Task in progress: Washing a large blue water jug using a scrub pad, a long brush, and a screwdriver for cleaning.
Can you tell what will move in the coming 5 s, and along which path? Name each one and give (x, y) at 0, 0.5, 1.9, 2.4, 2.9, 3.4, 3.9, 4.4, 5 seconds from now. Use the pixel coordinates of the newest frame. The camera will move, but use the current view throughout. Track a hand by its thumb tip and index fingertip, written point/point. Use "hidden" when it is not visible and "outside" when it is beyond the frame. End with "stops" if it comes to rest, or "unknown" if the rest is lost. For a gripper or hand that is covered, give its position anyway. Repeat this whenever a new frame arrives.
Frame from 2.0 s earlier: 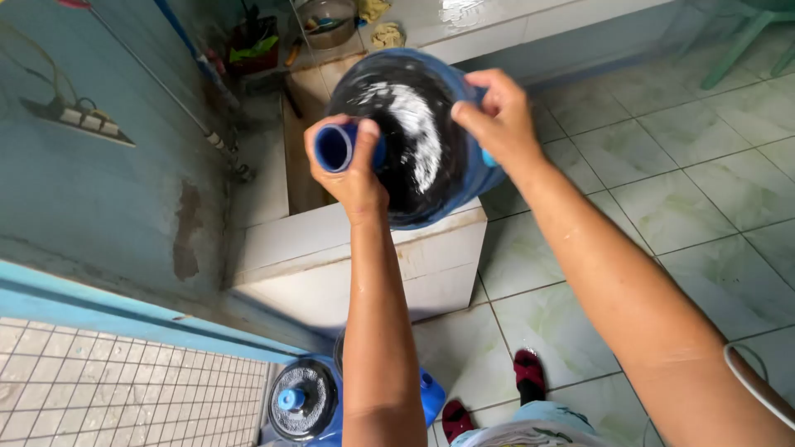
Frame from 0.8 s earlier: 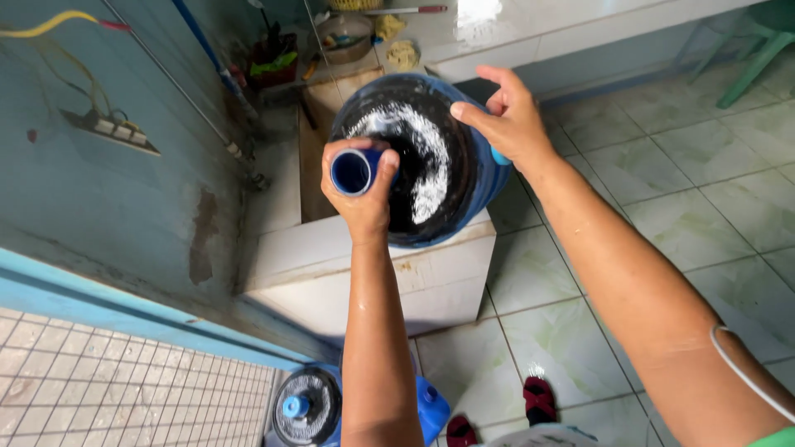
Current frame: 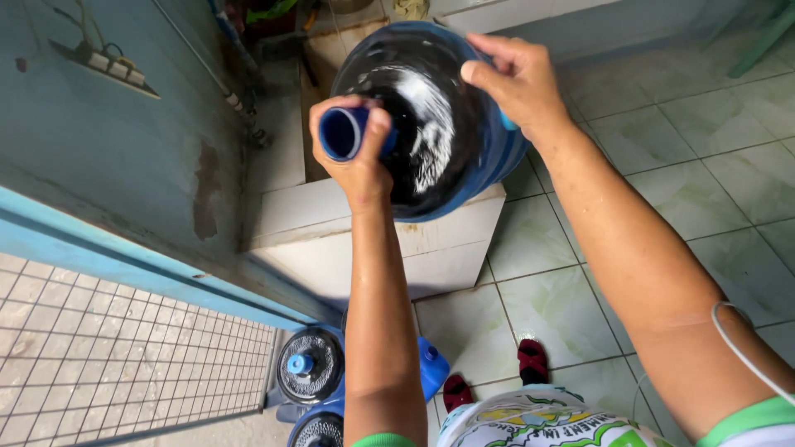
large blue water jug: (425, 122) (441, 122) (376, 147) (375, 50) (378, 0) (361, 34) (361, 62) (363, 94) (369, 113)
light blue jug cap: (508, 120) (525, 125) (498, 130) (473, 81) (450, 73) (424, 49) outside (357, 29) (357, 29)
steel mesh scrub pad: hidden hidden hidden hidden hidden outside outside (351, 47) (346, 111)
left hand: (369, 107)/(339, 101) (419, 122)/(387, 94) (241, 187)/(255, 185) (315, 72)/(308, 79) outside outside/(324, 0) (345, 36)/(331, 41) (345, 89)/(334, 92) (341, 113)/(336, 124)
right hand: (464, 77)/(470, 36) (485, 68)/(491, 30) (500, 77)/(476, 98) (473, 27)/(436, 43) (438, 35)/(418, 53) (424, 42)/(414, 35) outside (357, 46)/(345, 41) (362, 118)/(345, 109)

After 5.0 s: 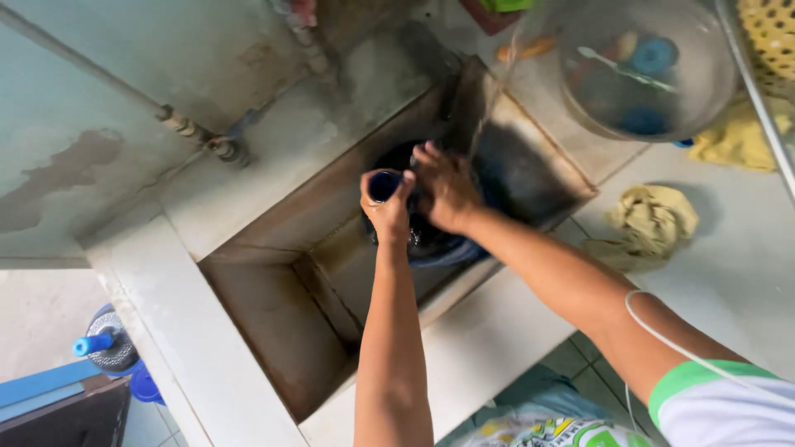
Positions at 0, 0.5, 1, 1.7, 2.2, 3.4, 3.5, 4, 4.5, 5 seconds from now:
large blue water jug: (429, 214) (414, 217) (390, 211) (399, 225) (385, 225) (405, 228) (390, 224) (402, 219) (411, 213) (409, 218)
steel mesh scrub pad: (429, 168) (413, 150) (400, 210) (389, 173) (392, 187) (395, 173) (409, 186) (433, 243) (406, 185) (382, 175)
left hand: (401, 175)/(382, 177) (413, 186)/(391, 178) (321, 199)/(342, 196) (356, 215)/(336, 213) (348, 211)/(330, 212) (389, 214)/(366, 210) (378, 207)/(355, 204) (327, 218)/(316, 229) (365, 209)/(347, 210) (346, 222)/(333, 228)
right hand: (424, 202)/(415, 174) (406, 161)/(407, 144) (394, 219)/(385, 198) (382, 181)/(382, 164) (392, 202)/(385, 183) (392, 183)/(387, 165) (406, 219)/(385, 201) (430, 249)/(424, 233) (393, 226)/(374, 203) (384, 183)/(379, 168)

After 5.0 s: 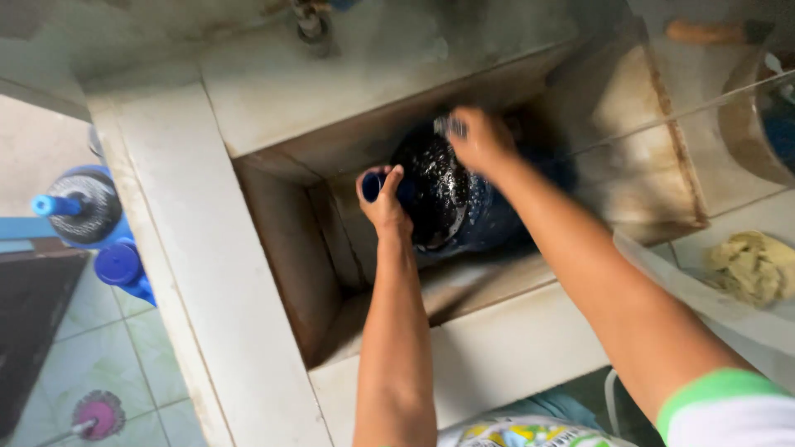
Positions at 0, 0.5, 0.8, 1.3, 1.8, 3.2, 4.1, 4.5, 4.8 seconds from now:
large blue water jug: (466, 186) (440, 199) (427, 206) (433, 199) (441, 205) (440, 222) (444, 222) (458, 211) (450, 204)
steel mesh scrub pad: (450, 127) (501, 151) (464, 149) (472, 138) (410, 178) (500, 189) (449, 183) (408, 206) (409, 182)
left hand: (394, 171)/(375, 173) (348, 188)/(350, 180) (320, 203)/(330, 204) (320, 199)/(325, 195) (331, 188)/(336, 192) (317, 216)/(329, 210) (326, 204)/(330, 206) (335, 201)/(338, 201) (325, 192)/(333, 198)
right hand: (452, 138)/(451, 117) (481, 151)/(494, 154) (453, 156)/(471, 162) (459, 142)/(465, 136) (398, 192)/(397, 165) (488, 225)/(469, 197) (429, 201)/(426, 172) (406, 227)/(382, 213) (398, 212)/(380, 190)

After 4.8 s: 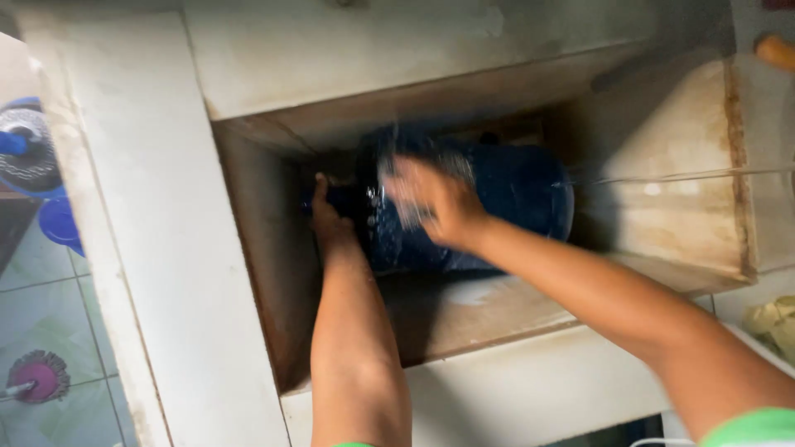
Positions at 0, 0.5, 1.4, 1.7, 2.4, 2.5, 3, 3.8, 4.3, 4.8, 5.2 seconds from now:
large blue water jug: (460, 206) (454, 201) (444, 212) (454, 206) (443, 215) (454, 209) (451, 211) (441, 209) (430, 224) stops
steel mesh scrub pad: (422, 184) (496, 220) (547, 202) (531, 135) (536, 180) (527, 142) (433, 129) (533, 201) (490, 186) (490, 173) (544, 192)
left hand: (325, 176)/(333, 183) (326, 169)/(339, 176) (312, 175)/(321, 179) (310, 180)/(319, 182) (315, 184)/(324, 187) (318, 186)/(322, 185) (327, 187)/(331, 186) (388, 191)/(351, 149) (417, 198)/(387, 170) (421, 193)/(390, 165) (456, 158)/(416, 145)
right hand: (405, 215)/(389, 188) (480, 258)/(459, 238) (532, 224)/(517, 194) (517, 143)/(524, 130) (523, 188)/(514, 167) (522, 151)/(519, 138) (421, 144)/(434, 128) (526, 226)/(505, 205) (474, 206)/(461, 181) (478, 185)/(477, 170) (526, 195)/(516, 213)

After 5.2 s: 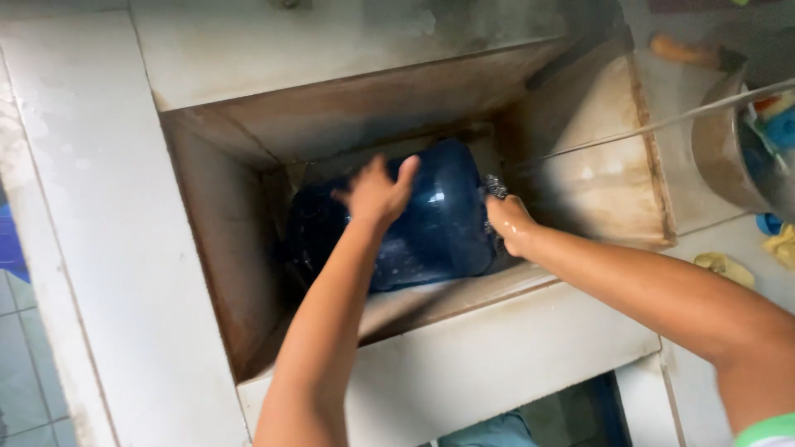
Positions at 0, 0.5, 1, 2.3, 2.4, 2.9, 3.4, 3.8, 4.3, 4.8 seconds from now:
large blue water jug: (397, 221) (374, 224) (359, 195) (345, 222) (348, 218) (351, 222) (341, 204) (356, 204) (341, 208) (345, 204)
steel mesh scrub pad: (494, 190) (652, 114) (679, 96) (345, 127) (326, 139) (310, 119) (374, 184) (305, 140) (382, 105) (285, 129)
left hand: (413, 162)/(376, 154) (385, 174)/(391, 140) (346, 158)/(323, 112) (361, 203)/(294, 154) (352, 200)/(284, 162) (337, 199)/(290, 141) (330, 180)/(284, 130) (345, 196)/(275, 158) (347, 203)/(271, 166) (347, 200)/(278, 138)
right hand: (479, 193)/(473, 211) (643, 107)/(663, 101) (676, 123)/(671, 98) (356, 122)/(344, 111) (314, 169)/(297, 152) (309, 118)/(311, 102) (360, 212)/(352, 188) (290, 168)/(286, 151) (354, 94)/(360, 93) (282, 118)/(289, 106)

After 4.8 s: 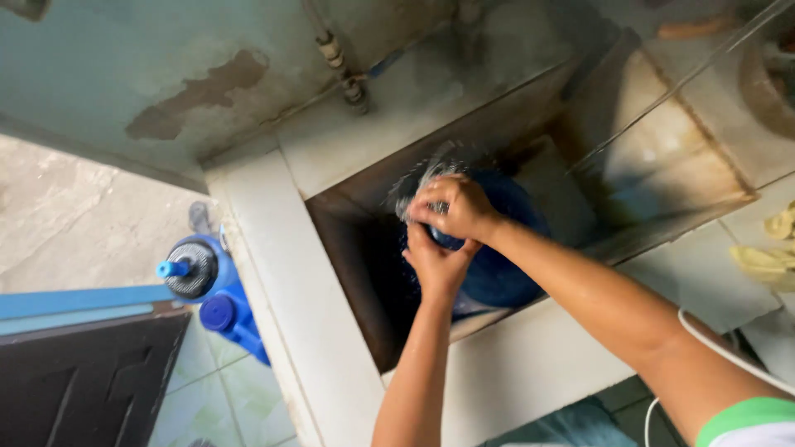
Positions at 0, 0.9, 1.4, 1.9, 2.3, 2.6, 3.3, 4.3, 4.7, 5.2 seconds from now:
large blue water jug: (478, 242) (468, 245) (462, 246) (460, 237) (463, 236) (460, 242) (468, 234) (563, 176) (553, 160) (559, 163)
steel mesh scrub pad: (425, 196) (469, 167) (494, 189) (485, 214) (459, 224) (428, 185) (502, 158) (587, 110) (583, 104) (588, 146)
left hand: (480, 238)/(423, 203) (453, 228)/(415, 187) (449, 224)/(419, 184) (448, 224)/(414, 186) (436, 214)/(409, 192) (432, 218)/(401, 198) (366, 219)/(375, 218) (587, 117)/(581, 122) (559, 104)/(561, 107) (575, 127)/(571, 129)
right hand: (422, 189)/(425, 180) (467, 170)/(467, 161) (490, 208)/(485, 197) (480, 228)/(474, 224) (450, 246)/(442, 222) (421, 198)/(418, 193) (497, 167)/(495, 148) (603, 115)/(591, 119) (592, 113)/(573, 116) (577, 162)/(574, 134)

